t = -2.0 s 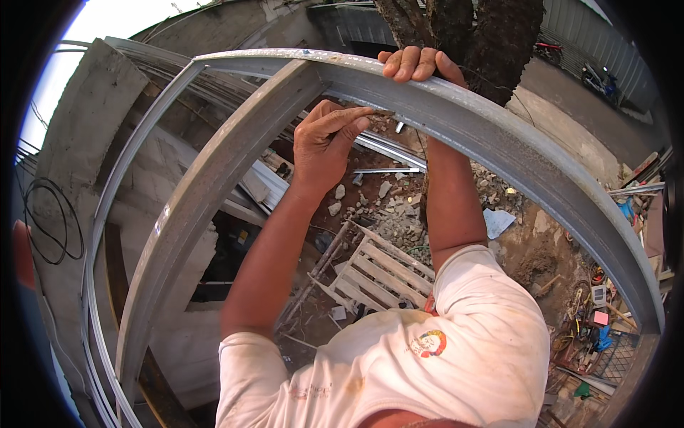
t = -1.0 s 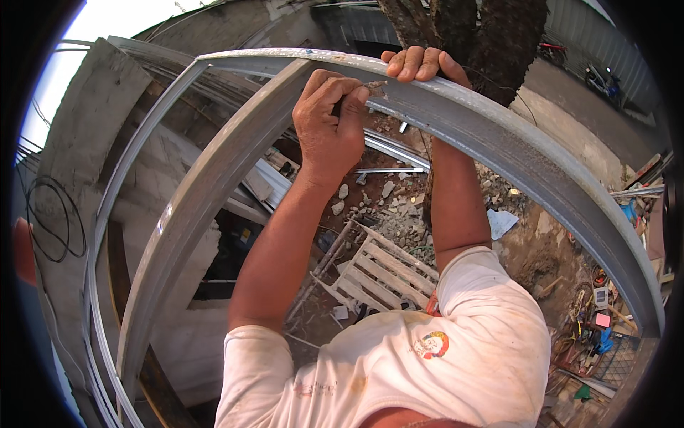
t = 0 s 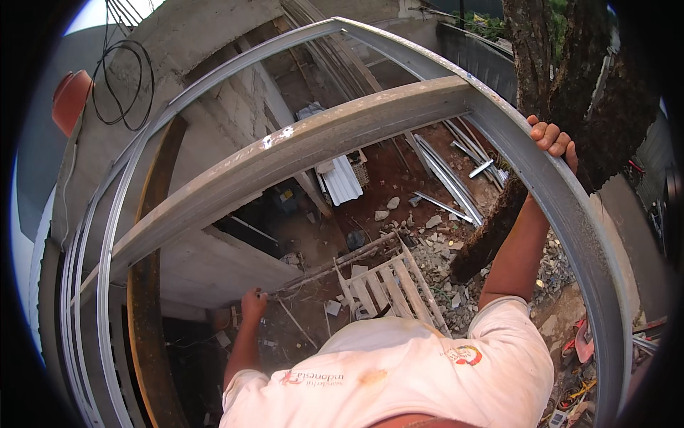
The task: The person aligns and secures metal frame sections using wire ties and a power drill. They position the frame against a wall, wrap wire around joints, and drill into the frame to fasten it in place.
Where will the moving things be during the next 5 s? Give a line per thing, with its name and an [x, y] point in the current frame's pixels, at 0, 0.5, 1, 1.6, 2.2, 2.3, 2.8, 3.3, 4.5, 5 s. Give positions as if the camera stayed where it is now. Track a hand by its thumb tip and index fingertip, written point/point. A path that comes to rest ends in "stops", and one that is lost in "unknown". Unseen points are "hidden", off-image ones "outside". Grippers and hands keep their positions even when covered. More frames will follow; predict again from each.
left hand: [265, 295]/[258, 291] [208, 198]/[213, 189] [448, 107]/[466, 80] [442, 80]/[451, 67] [411, 150]/[388, 88] [412, 151]/[389, 88] [408, 150]/[390, 90] [409, 143]/[392, 94] [414, 142]/[401, 86] [305, 239]/[309, 211]
right hand: [570, 141]/[555, 155] [568, 140]/[553, 153] [568, 143]/[550, 155] [569, 150]/[548, 159] [573, 151]/[551, 163] [572, 148]/[552, 162] [574, 146]/[553, 158] [582, 145]/[561, 152] [587, 153]/[566, 156] [590, 150]/[572, 154]

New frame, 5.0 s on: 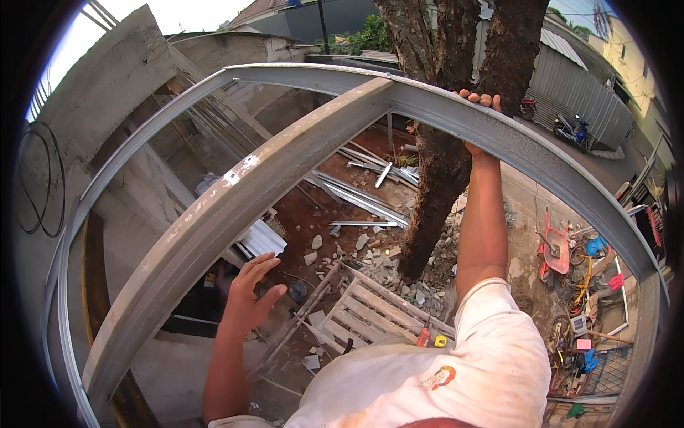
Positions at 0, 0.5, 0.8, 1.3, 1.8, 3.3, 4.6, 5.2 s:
thin dark tie wire: hidden hidden hidden hidden [455, 222] [478, 183] [323, 167] [315, 105]
left hand: [285, 290]/[275, 260] [188, 328]/[181, 312] [214, 300]/[210, 289] [288, 291]/[285, 285] [319, 312]/[317, 310] [305, 270]/[305, 269] [184, 108]/[171, 104] [187, 110]/[173, 103]
right hand: [498, 97]/[488, 104] [493, 96]/[486, 102] [493, 95]/[485, 99] [378, 185]/[367, 190] [351, 283]/[350, 289] [499, 145]/[491, 148] [322, 167]/[321, 170] [323, 89]/[322, 87]

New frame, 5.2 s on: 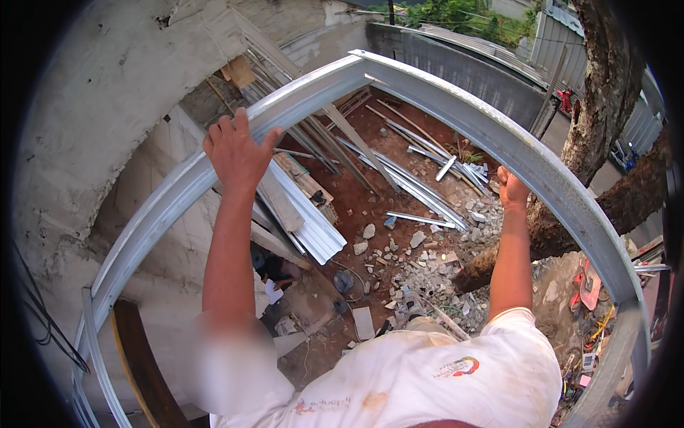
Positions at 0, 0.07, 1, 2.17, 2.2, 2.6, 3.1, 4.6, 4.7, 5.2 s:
thin dark tie wire: [500, 171] [499, 164] [459, 42] [399, 112] [400, 112] [365, 116] [343, 48] [376, 112] [375, 113] [346, 47]
left hand: [276, 131]/[242, 112] [277, 131]/[242, 112] [334, 64]/[306, 44] [316, 61]/[313, 66] [315, 61]/[313, 67] [314, 59]/[311, 68] [311, 57]/[312, 62] stops
right hand: [518, 153]/[515, 147] [521, 140]/[518, 134] [467, 46]/[455, 42] [413, 96]/[408, 101] [408, 100]/[404, 105] [370, 121]/[363, 119] [366, 124]/[369, 118] [350, 135]/[348, 135] [345, 140]/[343, 140] [374, 143]/[371, 141]

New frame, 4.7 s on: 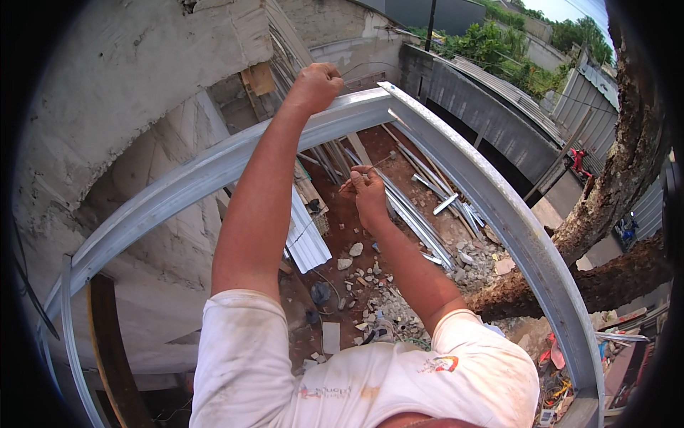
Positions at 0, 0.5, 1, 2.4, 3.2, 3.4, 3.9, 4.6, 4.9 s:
thin dark tie wire: [391, 153] [378, 75] [387, 87] [420, 85] [470, 133] [482, 148] [510, 185] [514, 164] [440, 201]
left hand: [337, 81]/[335, 82] [338, 80]/[338, 80] [338, 69]/[339, 69] [362, 96]/[363, 64] [358, 97]/[360, 74] [361, 96]/[361, 76] [360, 92]/[358, 76] [361, 77]/[355, 77] [364, 76]/[356, 79]
right hand: [354, 172]/[352, 171] [382, 180]/[380, 176] [414, 168]/[417, 160] [495, 129]/[483, 131] [528, 203]/[520, 196] [532, 210]/[525, 205] [555, 161]/[545, 159] [535, 159]/[528, 151] [446, 211]/[442, 203]

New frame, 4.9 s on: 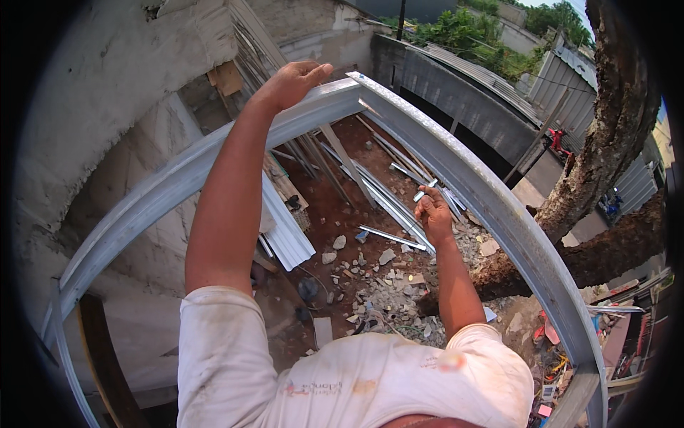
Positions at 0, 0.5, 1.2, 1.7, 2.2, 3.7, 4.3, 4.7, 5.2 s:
thin dark tie wire: [417, 187] [342, 222] [280, 171] [315, 71] [367, 81] [354, 87] [357, 137] [359, 174] [356, 212]
left hand: [331, 68]/[323, 71] [328, 73]/[320, 76] [331, 70]/[324, 73] [324, 69]/[320, 73] [325, 69]/[322, 73] [354, 101]/[349, 100] [365, 212]/[362, 215] [362, 232]/[362, 232] [357, 263]/[353, 265]
right hand: [424, 197]/[420, 190] [352, 248]/[351, 244] [291, 248]/[284, 238] outside [388, 55]/[383, 59] [360, 80]/[352, 64] [382, 70]/[386, 66] [371, 58]/[373, 28] [398, 105]/[399, 107]

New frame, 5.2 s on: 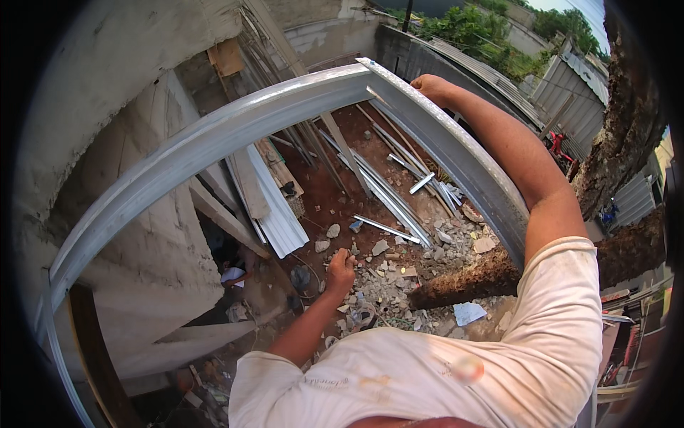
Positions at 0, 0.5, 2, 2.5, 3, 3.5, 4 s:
thin dark tie wire: [358, 203] [407, 145] [329, 42] [326, 54] [339, 65] [341, 67] [341, 81]
left hand: [356, 255]/[351, 258] [410, 166]/[408, 164] [322, 176]/[320, 170] [319, 150]/[298, 131] [285, 116]/[274, 103] [297, 108]/[294, 92] [319, 118]/[325, 119]
right hand: [409, 96]/[411, 98] [420, 131]/[421, 134] [374, 57]/[363, 54] [370, 61]/[361, 57] [368, 70]/[370, 69] [367, 70]/[366, 66] [377, 68]/[367, 57]

